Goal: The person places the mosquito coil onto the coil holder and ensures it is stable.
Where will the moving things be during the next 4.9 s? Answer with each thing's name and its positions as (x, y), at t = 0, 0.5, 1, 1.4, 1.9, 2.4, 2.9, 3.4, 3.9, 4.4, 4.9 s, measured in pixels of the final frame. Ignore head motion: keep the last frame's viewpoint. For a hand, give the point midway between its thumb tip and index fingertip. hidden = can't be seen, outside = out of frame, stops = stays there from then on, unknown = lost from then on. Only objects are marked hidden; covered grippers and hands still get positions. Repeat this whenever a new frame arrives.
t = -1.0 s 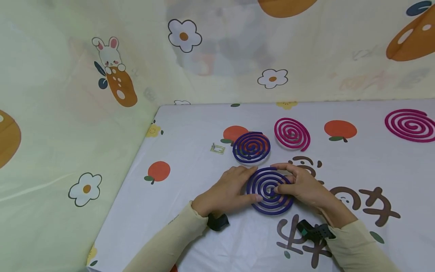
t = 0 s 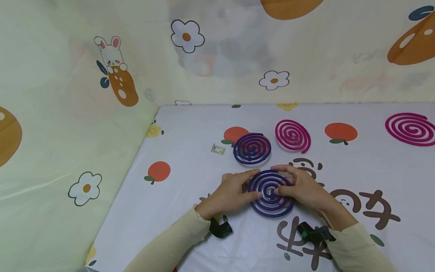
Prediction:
purple mosquito coil on metal holder: (271, 193) (264, 191) (256, 188) (251, 187) stops
left hand: (267, 181) (262, 180) (253, 176) (249, 173) (248, 173) (249, 171) (249, 171) (249, 172) (248, 173) (248, 172) (236, 161)
right hand: (277, 178) (272, 176) (264, 173) (260, 174) (257, 175) (257, 175) (258, 174) (259, 174) (259, 173) (261, 170) (287, 163)

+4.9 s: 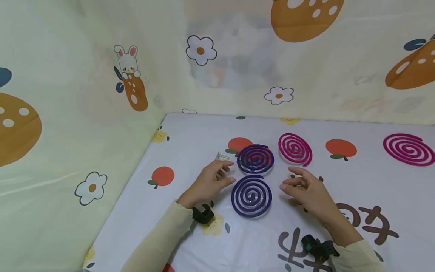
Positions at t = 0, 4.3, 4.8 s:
small metal coil holder: (222, 157) (234, 230) (261, 251)
left hand: (240, 170) (241, 228) (265, 248)

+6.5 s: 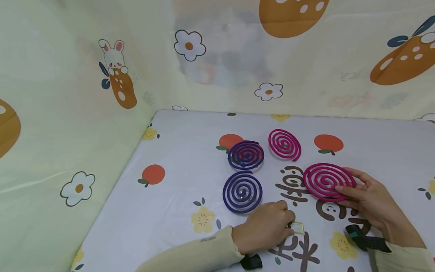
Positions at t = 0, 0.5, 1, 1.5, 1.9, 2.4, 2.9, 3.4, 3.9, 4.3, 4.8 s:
pink mosquito coil: (329, 182) (325, 185) (322, 186) (322, 187) (322, 187) (320, 188) (319, 190) (318, 190) stops
small metal coil holder: (296, 227) (299, 222) (295, 223) (292, 224) (292, 225) (293, 223) (293, 223) (294, 219) (295, 218) (297, 215) (296, 211)
left hand: (298, 225) (300, 218) (300, 213) (300, 214) (299, 213) (298, 210) (300, 210) (301, 212) (299, 214) (298, 212) (297, 211)
right hand: (341, 174) (337, 177) (334, 178) (333, 178) (333, 179) (331, 179) (330, 180) (328, 180) (329, 181) (328, 180) (325, 180)

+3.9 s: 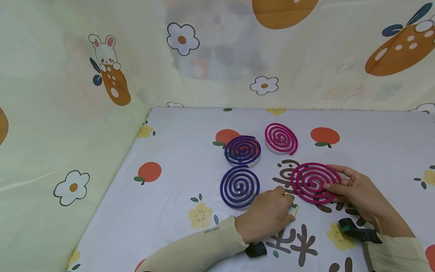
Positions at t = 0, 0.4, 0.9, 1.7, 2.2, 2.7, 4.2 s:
pink mosquito coil: (315, 183) (314, 183) (312, 182) (310, 183) (310, 182) (309, 182) (302, 191)
left hand: (296, 207) (296, 205) (294, 204) (299, 220) (303, 221) unknown
right hand: (326, 173) (325, 173) (322, 172) (322, 172) (322, 172) (323, 172) (311, 178)

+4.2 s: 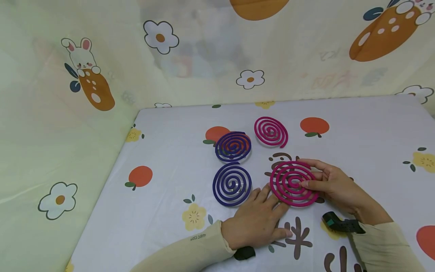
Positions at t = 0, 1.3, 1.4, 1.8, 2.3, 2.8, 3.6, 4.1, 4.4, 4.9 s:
pink mosquito coil: (294, 184) (292, 184) (291, 184) (289, 182) stops

